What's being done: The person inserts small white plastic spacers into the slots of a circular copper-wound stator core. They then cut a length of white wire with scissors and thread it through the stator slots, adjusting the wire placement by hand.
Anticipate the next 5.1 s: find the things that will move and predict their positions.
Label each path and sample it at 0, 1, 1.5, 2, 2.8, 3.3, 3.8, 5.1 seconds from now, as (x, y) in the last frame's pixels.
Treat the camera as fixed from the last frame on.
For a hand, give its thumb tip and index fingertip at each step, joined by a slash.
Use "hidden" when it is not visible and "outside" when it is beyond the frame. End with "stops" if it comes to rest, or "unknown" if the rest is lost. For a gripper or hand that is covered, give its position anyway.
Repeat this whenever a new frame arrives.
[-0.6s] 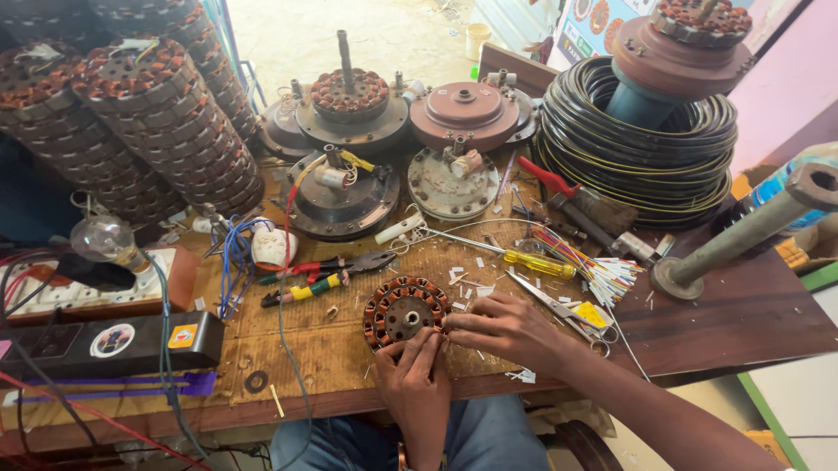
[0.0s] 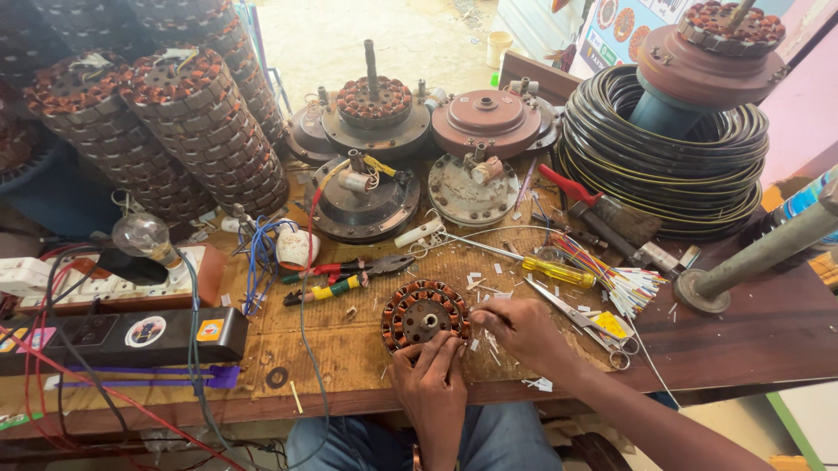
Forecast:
left hand: (461, 349)/(455, 338) (460, 351)/(454, 337) (462, 348)/(454, 336) (461, 349)/(455, 337) (456, 352)/(456, 337) (463, 351)/(464, 333) (455, 359)/(453, 351) (653, 297)/(650, 274)
right hand: (475, 316)/(477, 312) (478, 332)/(472, 310) (490, 350)/(470, 338) (474, 321)/(479, 319) (486, 351)/(482, 331) (521, 306)/(524, 311) (594, 336)/(591, 335) (665, 282)/(668, 277)

